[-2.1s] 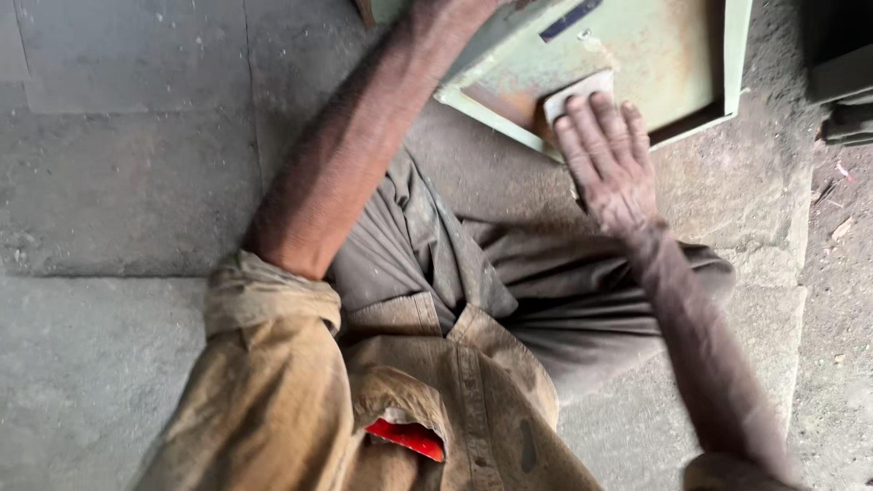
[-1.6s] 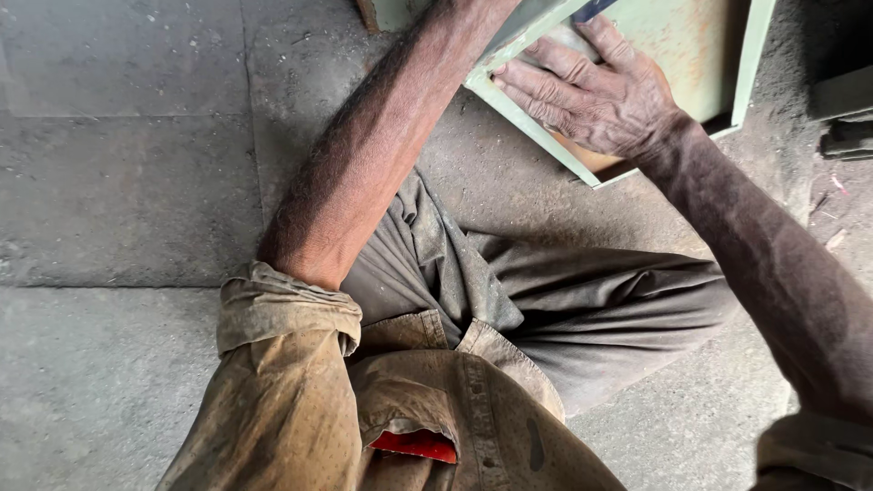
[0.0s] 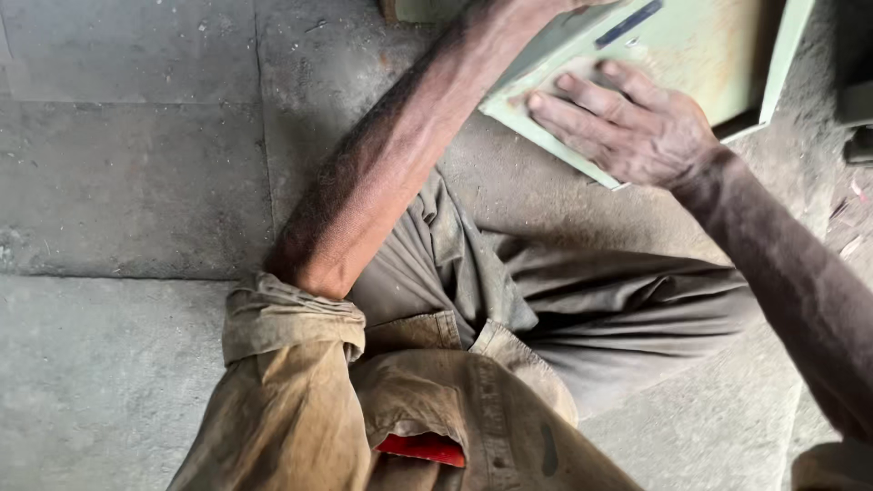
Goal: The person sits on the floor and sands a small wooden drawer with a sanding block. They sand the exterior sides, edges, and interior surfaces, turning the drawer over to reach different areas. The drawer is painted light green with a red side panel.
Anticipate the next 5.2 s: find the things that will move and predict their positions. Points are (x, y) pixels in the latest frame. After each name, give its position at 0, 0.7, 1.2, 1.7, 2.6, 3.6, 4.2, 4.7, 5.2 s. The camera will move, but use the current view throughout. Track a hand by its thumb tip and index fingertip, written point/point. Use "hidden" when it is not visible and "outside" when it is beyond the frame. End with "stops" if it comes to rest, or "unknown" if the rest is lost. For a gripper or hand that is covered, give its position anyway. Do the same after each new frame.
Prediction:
light green drawer with red panel: (662, 41) (666, 90) (671, 141) (617, 172) (594, 173) (631, 180) (659, 192) (658, 180) (629, 153)
flat gray-brown sanding pad: (576, 82) (644, 160) (571, 177) (583, 167) (599, 154) hidden (549, 238) hidden hidden
right hand: (578, 115)/(533, 85) (652, 188)/(633, 151) (572, 178)/(591, 151) (614, 142)/(602, 138) (592, 150)/(589, 161) (557, 183)/(542, 162) (562, 239)/(548, 200) (498, 255)/(496, 251) (520, 255)/(529, 260)

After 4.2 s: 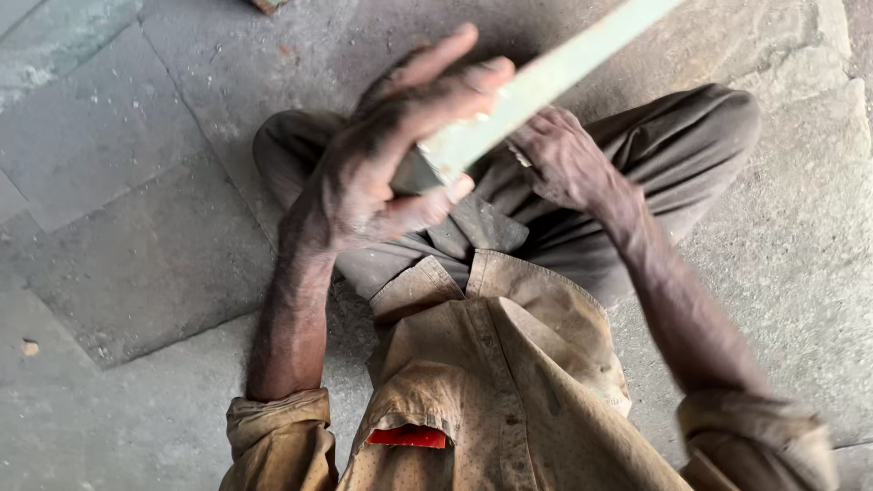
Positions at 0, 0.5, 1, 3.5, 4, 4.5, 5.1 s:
light green drawer with red panel: (532, 93) (518, 82) (467, 66) hidden (412, 59) (444, 70) (453, 79)
flat gray-brown sanding pad: (522, 155) hidden hidden (414, 71) hidden hidden hidden
left hand: (469, 179)/(479, 100) (479, 165)/(488, 75) (436, 131)/(410, 32) unknown
right hand: (538, 150)/(502, 114) (478, 196)/(477, 191) (503, 184)/(519, 184) (439, 90)/(416, 42) (475, 45)/(470, 7) unknown

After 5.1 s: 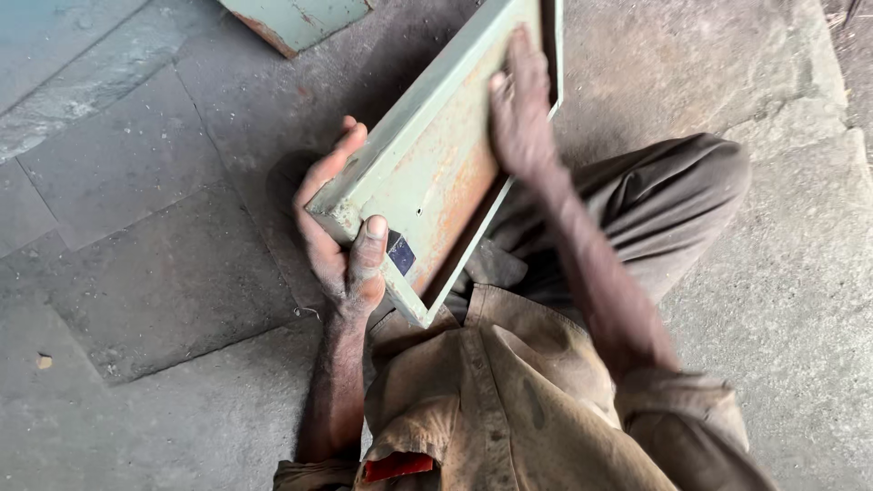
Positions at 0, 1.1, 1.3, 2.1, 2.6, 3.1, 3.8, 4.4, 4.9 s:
light green drawer with red panel: (443, 157) (482, 144) (482, 162) (463, 141) (490, 154) (455, 72) (460, 100) (429, 96) (453, 114)
flat gray-brown sanding pad: hidden outside (505, 37) (733, 48) (696, 117) (690, 148) (608, 80) (459, 132) hidden
left hand: (376, 218)/(331, 157) (389, 234)/(344, 167) (384, 227)/(343, 158) (341, 174)/(274, 136) (468, 237)/(438, 164) (377, 106)/(346, 66) (317, 128)/(366, 109) (310, 143)/(355, 120) (335, 152)/(374, 135)
right hand: (483, 92)/(499, 41) (521, 2)/outside (517, 14)/outside (744, 55)/outside (752, 122)/(735, 85) (755, 152)/(734, 109) (588, 74)/(633, 48) (455, 155)/(465, 82) (482, 48)/outside

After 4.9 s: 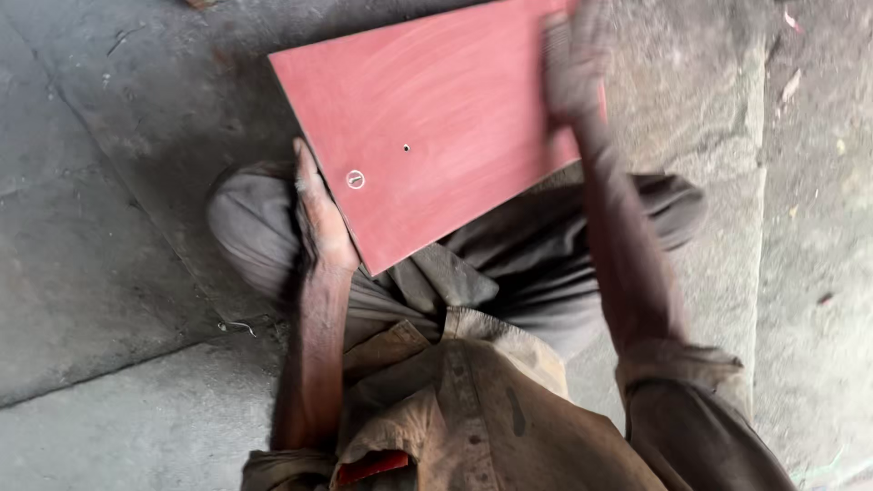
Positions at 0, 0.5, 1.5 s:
left hand: (301, 156)/(344, 135) (310, 162)/(349, 144) (319, 157)/(360, 136)
right hand: (479, 55)/outside (510, 3)/outside (421, 66)/(430, 1)

